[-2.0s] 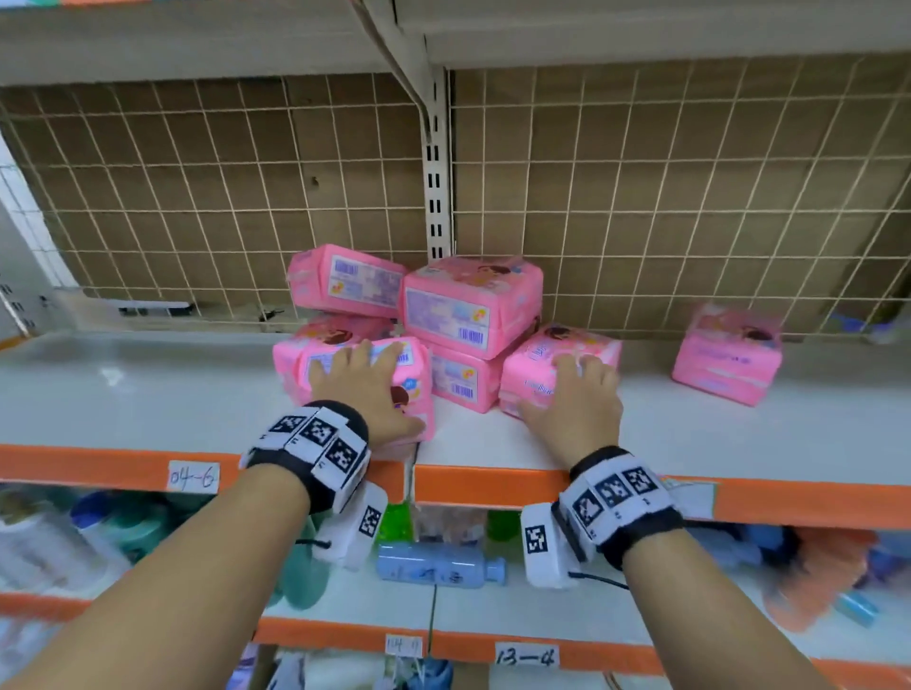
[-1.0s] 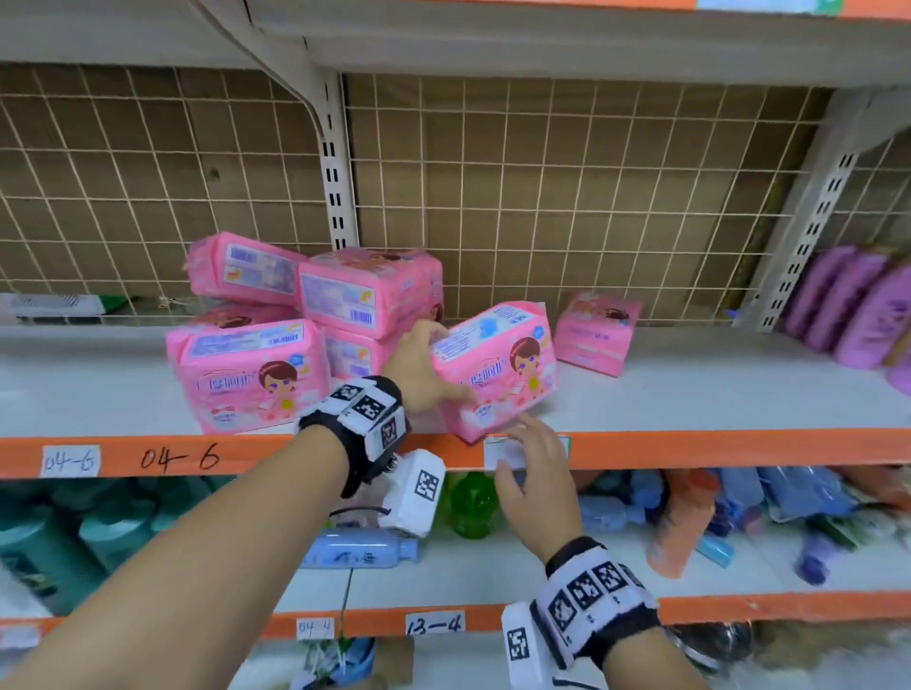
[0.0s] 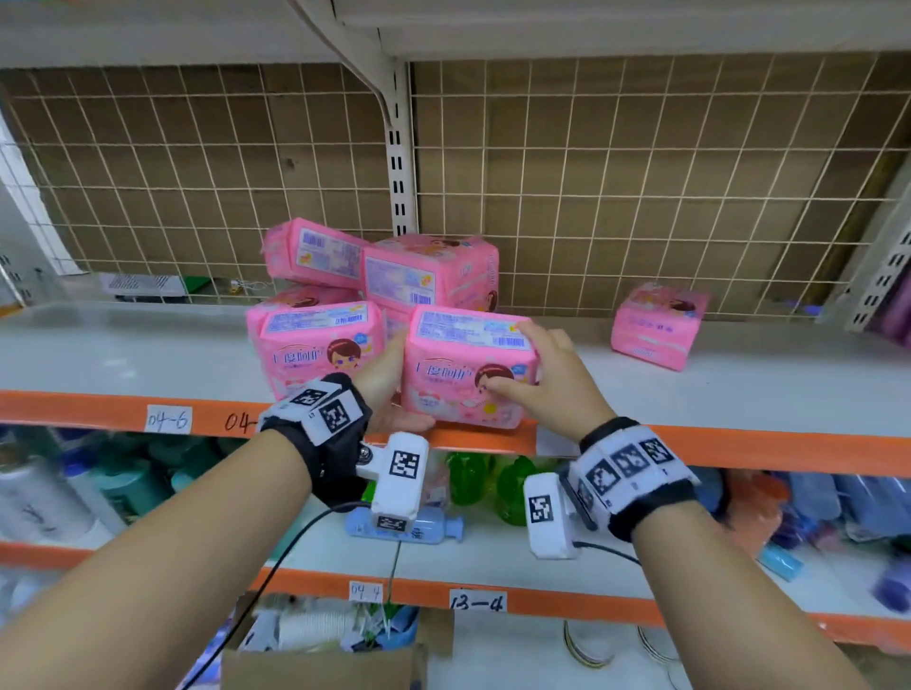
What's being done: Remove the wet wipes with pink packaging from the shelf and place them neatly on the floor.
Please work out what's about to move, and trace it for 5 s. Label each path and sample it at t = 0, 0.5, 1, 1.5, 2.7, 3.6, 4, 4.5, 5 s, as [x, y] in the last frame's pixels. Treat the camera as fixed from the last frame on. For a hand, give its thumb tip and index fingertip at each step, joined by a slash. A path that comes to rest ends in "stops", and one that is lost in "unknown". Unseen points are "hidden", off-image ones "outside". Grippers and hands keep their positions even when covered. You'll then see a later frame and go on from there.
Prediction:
pink wet wipes pack: [319, 349] [324, 349] [316, 344] [237, 437] outside outside outside outside outside
pink wet wipes pack: [468, 367] [448, 372] [460, 368] [420, 476] outside outside outside outside outside
left hand: [415, 318]/[435, 361] [360, 338]/[350, 299] [351, 373]/[317, 293] [251, 489]/[227, 410] outside outside outside outside [337, 543]/[337, 525]
right hand: [484, 380]/[508, 318] [440, 389]/[473, 323] [455, 387]/[482, 311] [426, 545]/[468, 468] outside outside outside outside [395, 499]/[388, 485]

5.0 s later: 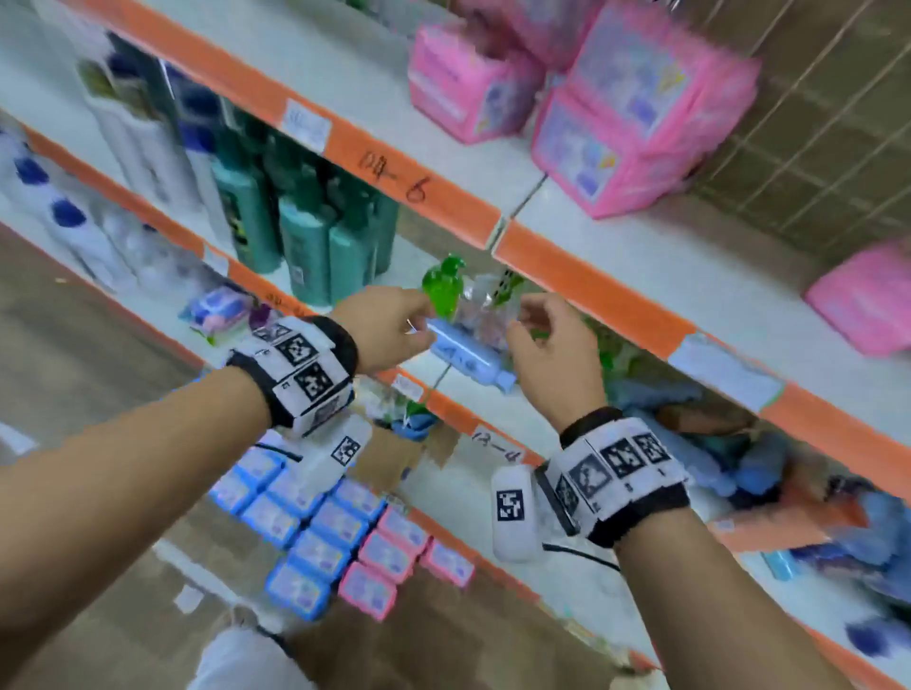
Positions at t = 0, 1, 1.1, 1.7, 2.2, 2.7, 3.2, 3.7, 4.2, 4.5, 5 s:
pink wet wipes pack: [538, 23] [550, 12] [551, 15] outside [575, 131] [690, 258] [718, 263] [741, 252] [742, 244] [742, 245] [764, 255]
pink wet wipes pack: [658, 83] [658, 83] [658, 83] [658, 83] [658, 83] [658, 83] [663, 82] [664, 102] [660, 111] [704, 72] [592, 224]
left hand: [431, 331]/[433, 315] outside [494, 6]/outside outside [589, 176]/[533, 87] [648, 375]/[695, 245] [669, 119]/[662, 34] [614, 117]/outside [676, 171]/[775, 44] [744, 106]/outside [658, 237]/[690, 153]
right hand: [510, 320]/[508, 303] [546, 205]/[559, 221] [546, 208]/[558, 225] [539, 201]/[555, 215] [597, 98]/[601, 105] [700, 270]/[728, 240] [766, 260]/[781, 243] [806, 248]/[810, 220] [804, 245]/[803, 214] [795, 250]/[800, 216] [752, 243]/[836, 227]

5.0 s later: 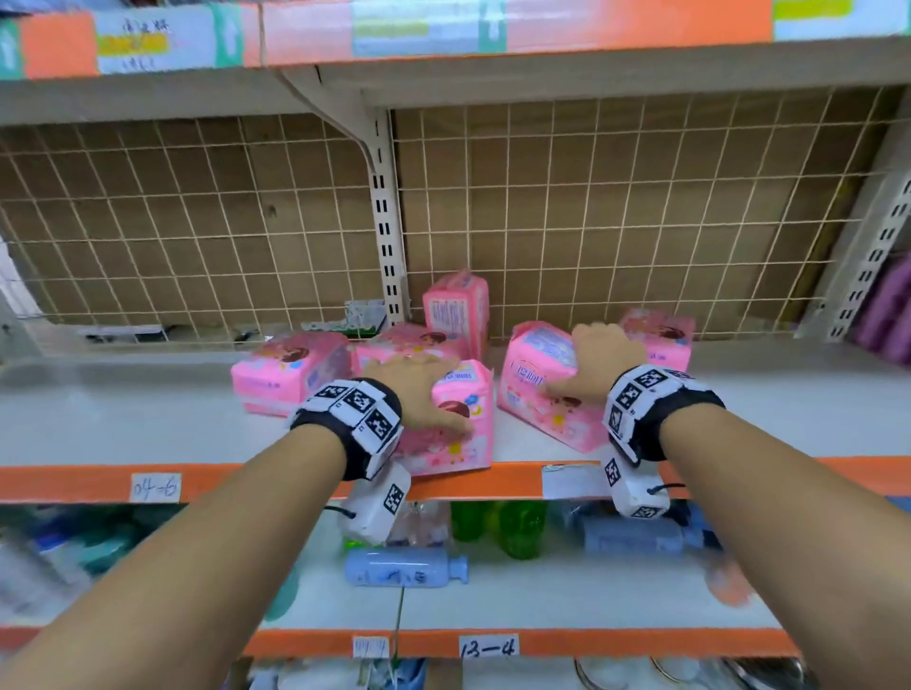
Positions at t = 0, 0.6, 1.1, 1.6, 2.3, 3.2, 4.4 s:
pink wet wipes pack: [555, 384] [516, 382] [619, 678] outside outside outside outside
pink wet wipes pack: [440, 417] [452, 411] outside outside outside outside hidden
left hand: [471, 428]/[460, 357] [463, 447]/[449, 358] outside/[543, 682] outside outside outside [306, 534]/[304, 503]
right hand: [535, 390]/[576, 350] [516, 408]/[552, 337] outside/[605, 568] outside outside outside [393, 493]/[390, 472]

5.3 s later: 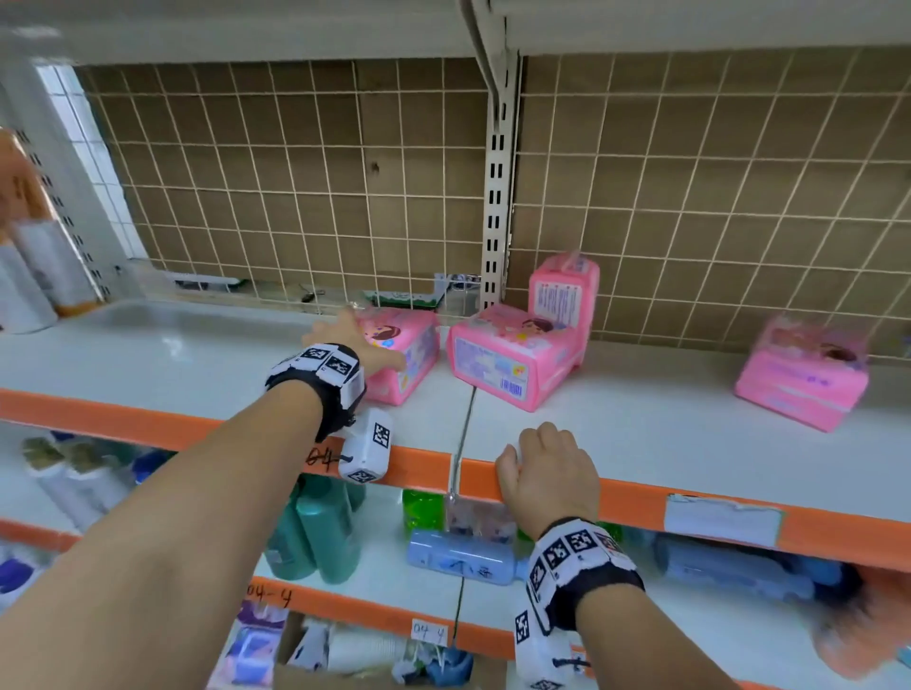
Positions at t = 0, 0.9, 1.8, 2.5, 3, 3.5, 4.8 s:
pink wet wipes pack: [394, 351] [695, 423] [663, 417] [673, 420] [749, 436] [713, 441] outside
pink wet wipes pack: [514, 356] [514, 356] [499, 347] [531, 397] [577, 424] [605, 479] outside
left hand: [403, 364]/[349, 324] [588, 459]/[548, 386] [533, 373]/[542, 347] [482, 348]/[491, 341] [519, 468]/[503, 328] [608, 520]/[615, 377] outside
right hand: [511, 443]/[521, 448] [666, 421]/[686, 380] [660, 423]/[670, 363] [630, 429]/[643, 331] [589, 430]/[623, 386] [669, 418]/[666, 367] outside

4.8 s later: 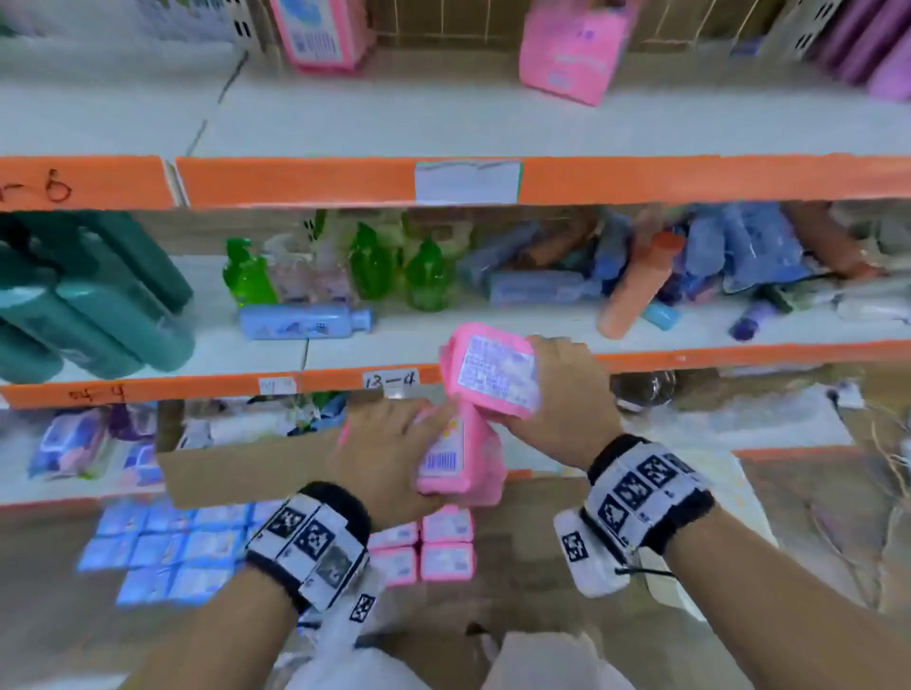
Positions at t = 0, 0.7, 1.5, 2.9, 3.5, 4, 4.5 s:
pink wet wipes pack: [491, 371] [522, 517] [501, 495] [501, 495] hidden hidden hidden
pink wet wipes pack: [453, 455] [513, 560] [504, 522] [502, 531] hidden hidden hidden
pink wet wipes pack: [322, 28] [322, 28] [322, 28] [322, 28] [322, 28] outside [411, 32]
left hand: [452, 509]/[450, 405] [520, 580]/[516, 540] [510, 538]/[501, 504] [452, 407]/[448, 385] [328, 56]/[309, 22] outside outside
right hand: [475, 413]/[520, 364] [523, 537]/[534, 502] [522, 516]/[521, 505] [498, 369]/[496, 350] [440, 164]/[480, 145] [436, 172]/[464, 146] [439, 169]/[469, 139]

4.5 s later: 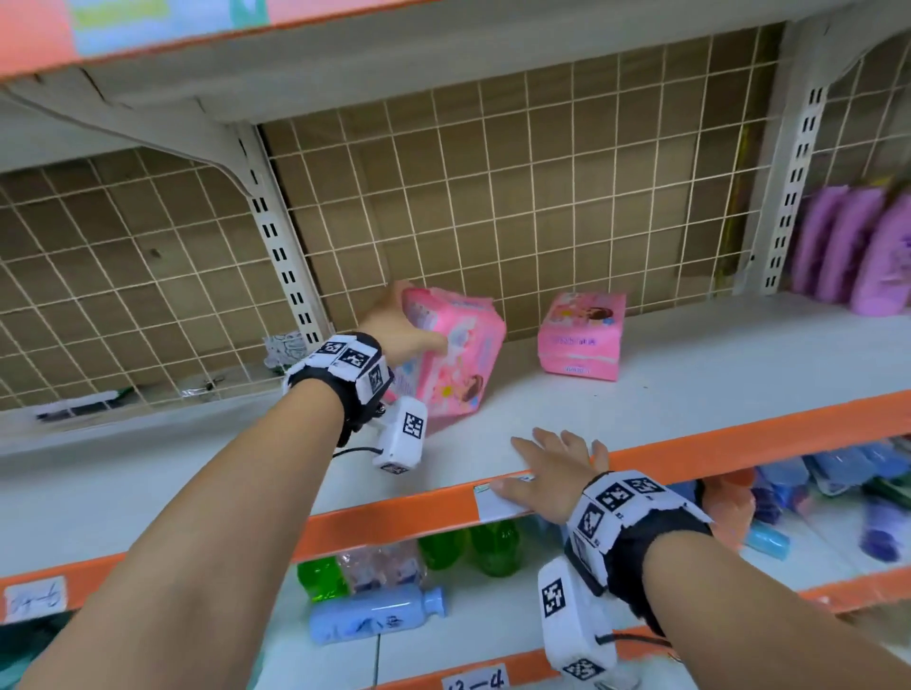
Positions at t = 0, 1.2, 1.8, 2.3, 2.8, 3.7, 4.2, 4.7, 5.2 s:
pink wet wipes pack: [448, 350] [496, 481] [505, 464] [481, 440] [497, 456] [491, 427] stops
pink wet wipes pack: [582, 336] [582, 336] [582, 336] [582, 336] [582, 336] [572, 332] [572, 323] [579, 342] [620, 382]
left hand: [442, 348]/[412, 292] [567, 533]/[460, 400] [512, 505]/[472, 387] [505, 465]/[443, 381] [507, 529]/[494, 397] [530, 464]/[476, 372] stops
right hand: [492, 477]/[512, 434] [561, 538]/[547, 428] [587, 443]/[568, 414] [496, 433]/[493, 427] [513, 459]/[457, 390] [590, 354]/[598, 352] [533, 355]/[559, 322] [586, 350]/[582, 310] [643, 398]/[622, 338]

